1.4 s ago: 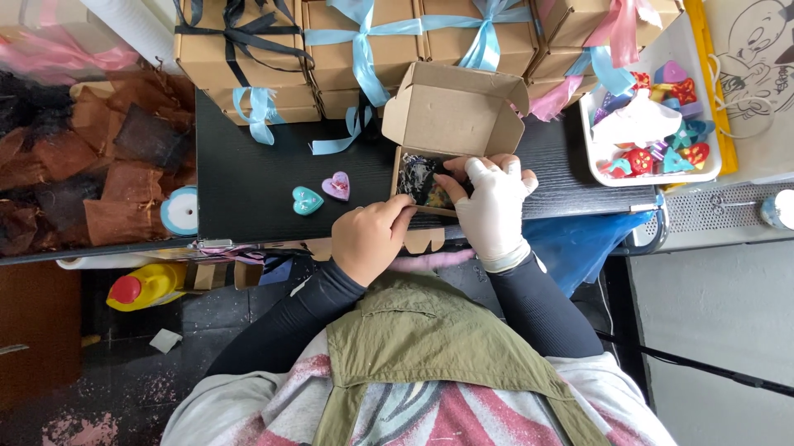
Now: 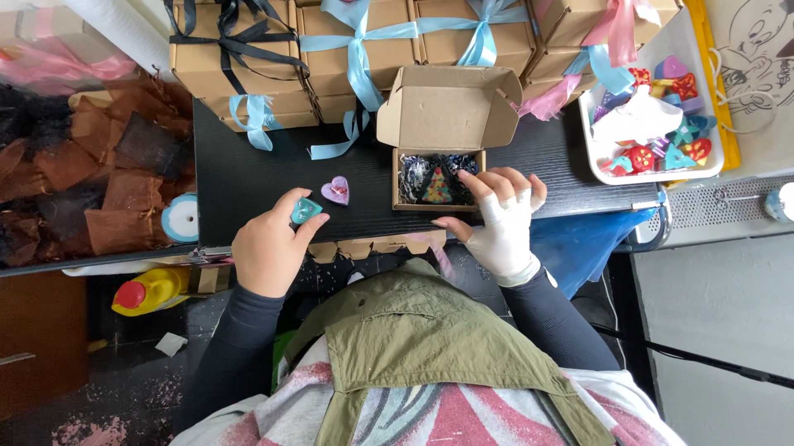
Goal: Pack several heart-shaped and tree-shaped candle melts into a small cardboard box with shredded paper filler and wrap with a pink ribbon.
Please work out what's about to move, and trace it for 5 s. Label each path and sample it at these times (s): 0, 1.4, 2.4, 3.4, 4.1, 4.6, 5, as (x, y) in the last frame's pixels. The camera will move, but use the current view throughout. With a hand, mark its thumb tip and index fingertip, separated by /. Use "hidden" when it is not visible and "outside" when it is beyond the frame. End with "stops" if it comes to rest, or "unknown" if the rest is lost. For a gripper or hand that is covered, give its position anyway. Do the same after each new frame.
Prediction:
teal heart candle: (305, 211) (454, 245) (452, 263) (448, 295) (428, 250) (407, 242) (409, 243)
black organza pouch: hidden (403, 231) (416, 244) (403, 273) (402, 249) (407, 247) (409, 244)
left hand: (325, 215)/(306, 193) (404, 223)/(392, 185) (385, 235)/(410, 225) (410, 318)/(435, 260) (407, 267)/(408, 229) (421, 267)/(416, 234) (431, 275)/(410, 229)
right hand: (435, 222)/(461, 174) (453, 271)/(442, 227) (454, 292)/(430, 254) (454, 316)/(426, 287) (427, 280)/(426, 230) (428, 296)/(425, 242) (427, 266)/(431, 254)

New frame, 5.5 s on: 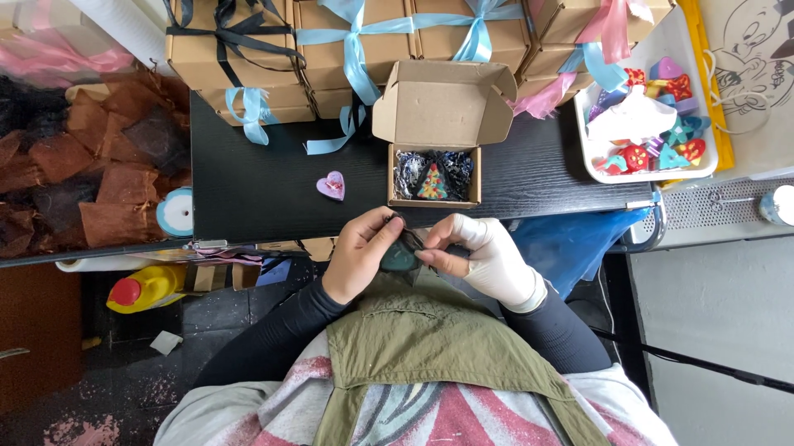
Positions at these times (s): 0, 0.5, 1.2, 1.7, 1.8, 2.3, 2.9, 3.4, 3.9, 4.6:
teal heart candle: (398, 256) (405, 259) (429, 238) (461, 182) (457, 183) (458, 180) (454, 180) stops
purple heart candle: (331, 186) (331, 186) (331, 186) (331, 186) (331, 186) (331, 186) (331, 186) (331, 186) (332, 194) (381, 226)
black organza pouch: (401, 253) (405, 256) (431, 230) (461, 173) (457, 176) (456, 172) (464, 176) (450, 175) stops
left hand: (400, 225)/(405, 235) (376, 204)/(394, 221) (385, 186)/(394, 197) (409, 212)/(421, 201) (404, 215)/(419, 204) (442, 200)/(445, 181) (456, 195)/(460, 168) (358, 211)/(324, 156) (355, 198)/(339, 180) (390, 247)/(382, 196)
right hand: (427, 259)/(434, 249) (449, 275)/(473, 264) (420, 243)/(423, 215) (456, 181)/(471, 154) (451, 182)/(466, 157) (464, 181)/(484, 162) (459, 211)/(468, 202) (457, 216)/(472, 193) (477, 204)/(489, 206) (429, 245)/(422, 189)

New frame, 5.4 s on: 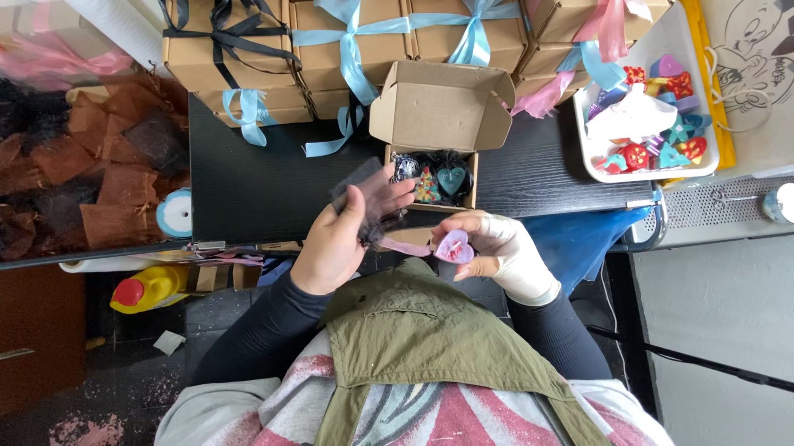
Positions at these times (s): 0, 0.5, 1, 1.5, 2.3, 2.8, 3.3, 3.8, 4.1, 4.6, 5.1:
purple heart candle: (454, 248) (413, 263) (402, 265) (401, 278) (427, 289) (420, 284) (424, 289) (425, 286) (423, 278) (456, 280) (430, 247)
black organza pouch: (370, 201) (374, 196) (375, 201) (379, 204) (387, 239) (397, 233) (399, 236) (396, 250) (403, 235) (396, 249) (402, 242)
left hand: (353, 190)/(389, 168) (333, 186)/(400, 161) (333, 192)/(401, 166) (340, 201)/(397, 162) (390, 251)/(394, 222) (395, 221)/(383, 238) (387, 242)/(398, 194) (405, 267)/(373, 244) (423, 315)/(403, 191) (411, 287)/(415, 205) (396, 259)/(410, 209)
right hand: (458, 279)/(445, 228) (410, 291)/(406, 246) (402, 283)/(392, 251) (403, 282)/(390, 261) (432, 318)/(418, 273) (425, 315)/(409, 266) (432, 326)/(414, 274) (430, 319)/(414, 272) (432, 307)/(415, 263) (463, 320)/(445, 267) (433, 283)/(439, 225)

